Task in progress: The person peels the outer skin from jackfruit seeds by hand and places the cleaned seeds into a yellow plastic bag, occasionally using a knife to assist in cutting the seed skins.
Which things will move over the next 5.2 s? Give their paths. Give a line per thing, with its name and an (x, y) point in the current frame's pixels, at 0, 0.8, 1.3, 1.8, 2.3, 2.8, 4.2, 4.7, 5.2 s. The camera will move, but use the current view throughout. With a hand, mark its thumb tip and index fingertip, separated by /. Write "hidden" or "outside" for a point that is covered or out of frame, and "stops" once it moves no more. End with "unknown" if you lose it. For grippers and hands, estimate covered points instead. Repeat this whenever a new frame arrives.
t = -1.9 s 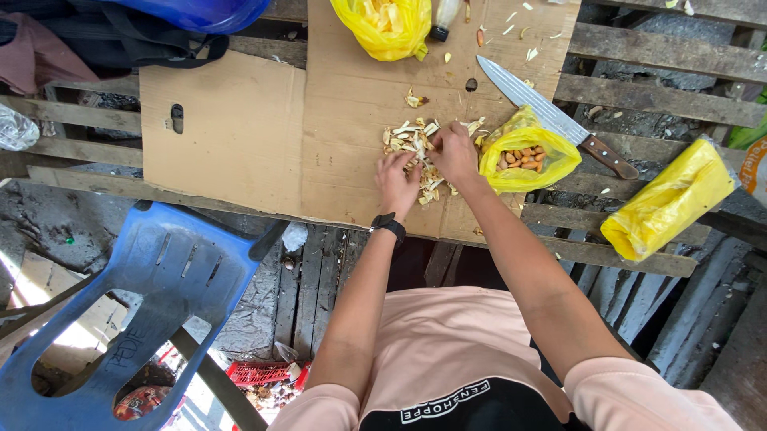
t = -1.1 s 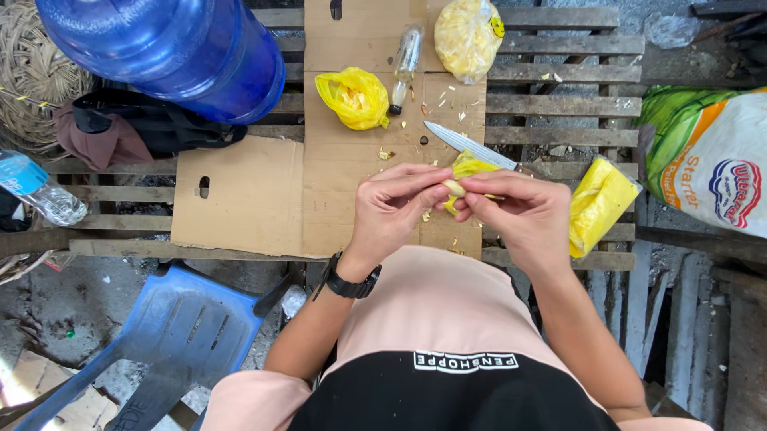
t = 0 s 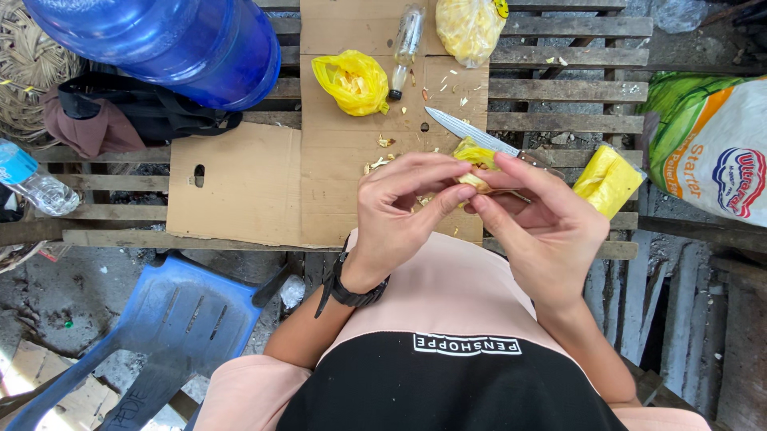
jackfruit seed: (472, 182) (487, 192) (500, 148) hidden hidden hidden hidden hidden hidden
jackfruit seed: hidden hidden hidden hidden hidden hidden (459, 177) (458, 187) (461, 200)
left hand: (463, 194)/(463, 163) (457, 192)/(461, 174) (445, 169)/(440, 154) (404, 192)/(408, 184) (399, 207)/(393, 202) (391, 209)/(390, 205) (444, 180)/(454, 165) (443, 191)/(452, 174) (446, 207)/(452, 186)
right hand: (484, 202)/(501, 162) (491, 192)/(494, 178) (506, 155)/(511, 139) (478, 169)/(477, 161) (415, 190)/(408, 188) (397, 191)/(403, 184) (473, 183)/(472, 175) (467, 194)/(474, 186) (474, 211)/(475, 196)

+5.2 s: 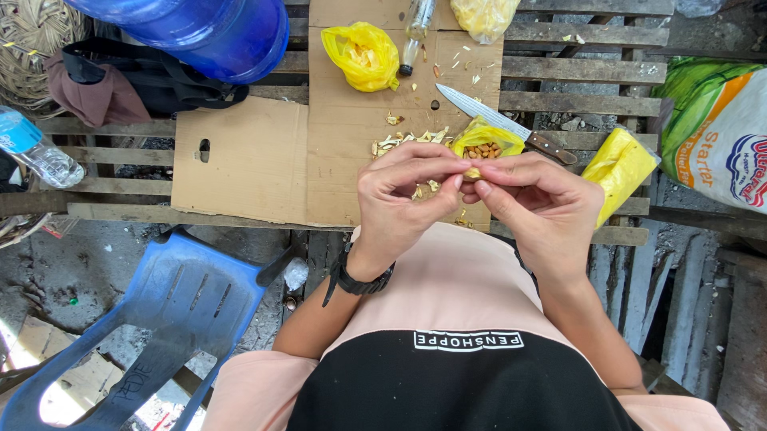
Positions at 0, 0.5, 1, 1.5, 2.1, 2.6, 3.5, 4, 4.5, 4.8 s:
jackfruit seed: (471, 174) (469, 180) (473, 184) (499, 163) (486, 154) hidden hidden hidden hidden hidden
jackfruit seed: hidden hidden hidden hidden hidden hidden (430, 154) (488, 173) (496, 188) (488, 192)
left hand: (456, 182)/(463, 159) (446, 185)/(455, 172) (449, 187)/(452, 177) (453, 191)/(457, 180) (407, 172)/(412, 169) (397, 172)/(400, 173) (422, 154)/(423, 146) (470, 179)/(478, 159) (479, 201)/(481, 175) (463, 192)/(468, 179)
right hand: (484, 185)/(485, 170) (487, 184)/(492, 153) (487, 180)/(485, 159) (498, 169)/(499, 148) (487, 152)/(485, 146) (441, 165)/(433, 161) (431, 161)/(431, 150) (498, 183)/(497, 168) (491, 202)/(505, 170) (503, 210)/(505, 186)

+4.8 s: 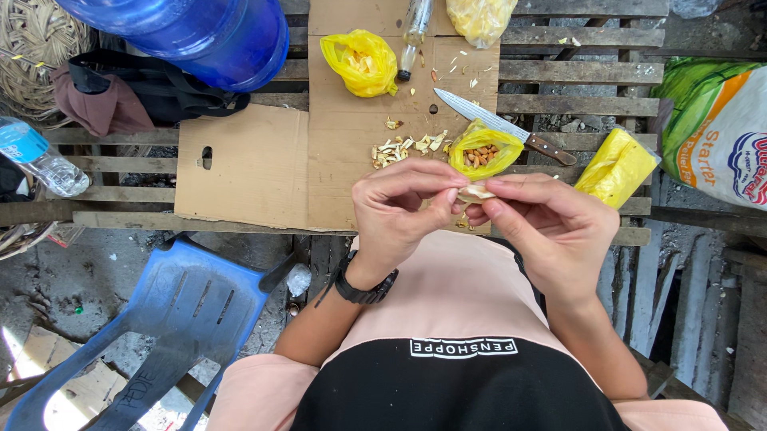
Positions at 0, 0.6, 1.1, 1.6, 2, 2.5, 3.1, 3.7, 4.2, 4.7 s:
jackfruit seed: (477, 192) (482, 188) (502, 174) (485, 155) hidden hidden hidden hidden hidden hidden
jackfruit seed: hidden hidden hidden hidden hidden hidden (444, 144) (486, 185) (478, 193) (478, 201)
left hand: (454, 192)/(458, 179) (459, 196)/(460, 181) (436, 167)/(438, 156) (416, 180)/(413, 177) (410, 203)/(399, 194) (398, 198)/(392, 198) (429, 154)/(429, 137) (465, 193)/(472, 180) (460, 197)/(464, 181) (455, 204)/(458, 191)
right hand: (491, 208)/(492, 186) (474, 207)/(485, 169) (506, 186)/(509, 164) (485, 158)/(485, 147) (441, 169)/(433, 164) (405, 172)/(405, 165) (459, 149)/(454, 135) (493, 190)/(500, 186) (486, 212)/(491, 191) (497, 211)/(499, 195)

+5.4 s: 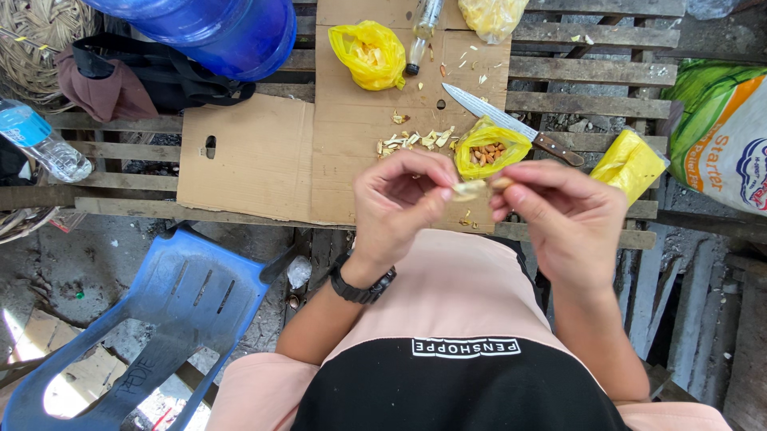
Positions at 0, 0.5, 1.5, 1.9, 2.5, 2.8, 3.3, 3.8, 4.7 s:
jackfruit seed: (501, 183) (494, 145) hidden hidden hidden hidden hidden hidden hidden
jackfruit seed: hidden hidden hidden hidden hidden hidden (410, 159) (459, 147) (468, 169)
left hand: (448, 192)/(443, 181) (424, 169)/(422, 167) (396, 193)/(392, 191) (394, 173)/(390, 166) (396, 193)/(393, 171) (397, 190)/(396, 188) (406, 161)/(406, 154) (443, 149)/(450, 135) (451, 172)/(460, 159)
right hand: (515, 193)/(514, 171) (492, 145)/(497, 139) (404, 158)/(394, 152) (418, 153)/(413, 145) (415, 165)/(409, 163) (405, 169)/(403, 162) (413, 158)/(415, 158) (468, 156)/(464, 146) (484, 179)/(480, 162)

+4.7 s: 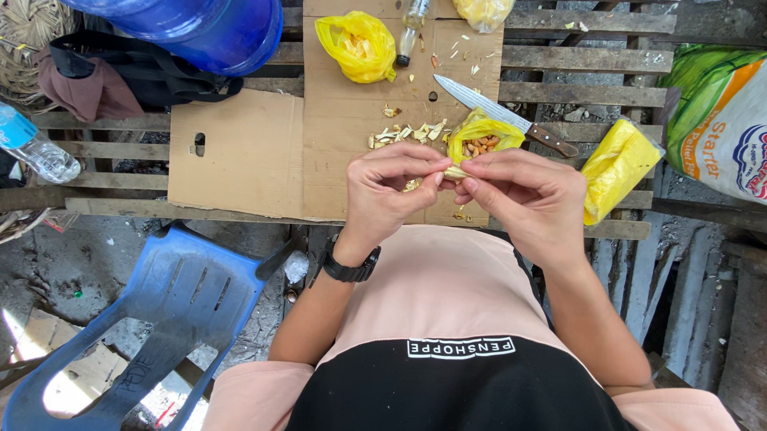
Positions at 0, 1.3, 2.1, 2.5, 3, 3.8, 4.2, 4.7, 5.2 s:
jackfruit seed: (455, 172) (466, 173) (481, 154) hidden hidden hidden hidden hidden hidden
jackfruit seed: hidden hidden hidden hidden hidden (452, 153) (475, 172) stops
left hand: (439, 175)/(447, 162) (448, 183)/(445, 170) (412, 180)/(419, 173) (402, 188)/(407, 183) (393, 192)/(397, 183) (433, 157)/(435, 142) (457, 179)/(462, 160) (460, 188)/(464, 171) (456, 188)/(457, 168)
right hand: (471, 182)/(467, 166) (475, 177)/(467, 159) (483, 153)/(476, 147) (426, 166)/(420, 163) (419, 174)/(422, 166) (469, 162)/(461, 141) (488, 181)/(490, 167) (476, 182)/(486, 170) (482, 198)/(488, 172)

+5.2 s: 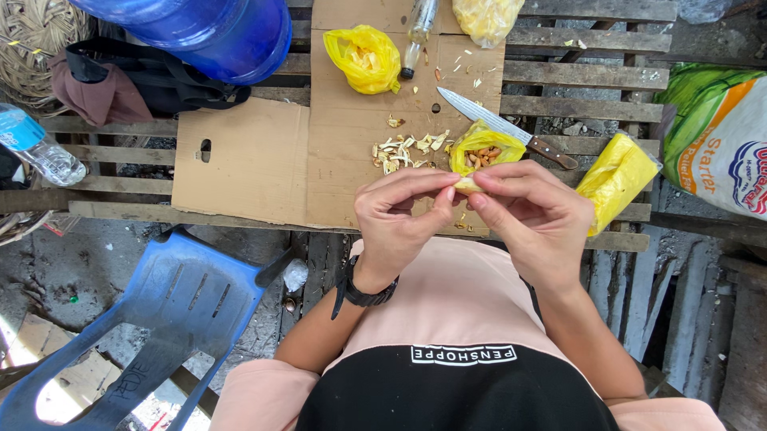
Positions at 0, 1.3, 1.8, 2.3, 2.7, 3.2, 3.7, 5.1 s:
jackfruit seed: (467, 183) (506, 170) (489, 153) hidden hidden hidden hidden hidden
jackfruit seed: hidden hidden hidden hidden hidden hidden (428, 160) (460, 182)
left hand: (451, 192)/(453, 174) (443, 178)/(442, 168) (415, 181)/(413, 180) (401, 201)/(391, 200) (392, 214)/(384, 212) (384, 198)/(379, 199) (416, 165)/(417, 155) (443, 177)/(449, 167)
right hand: (475, 203)/(481, 178) (521, 173)/(513, 157) (492, 152)/(496, 148) (424, 169)/(417, 165) (400, 171)/(398, 172) (391, 173)/(401, 175) (437, 169)/(438, 160) (477, 197)/(476, 176)

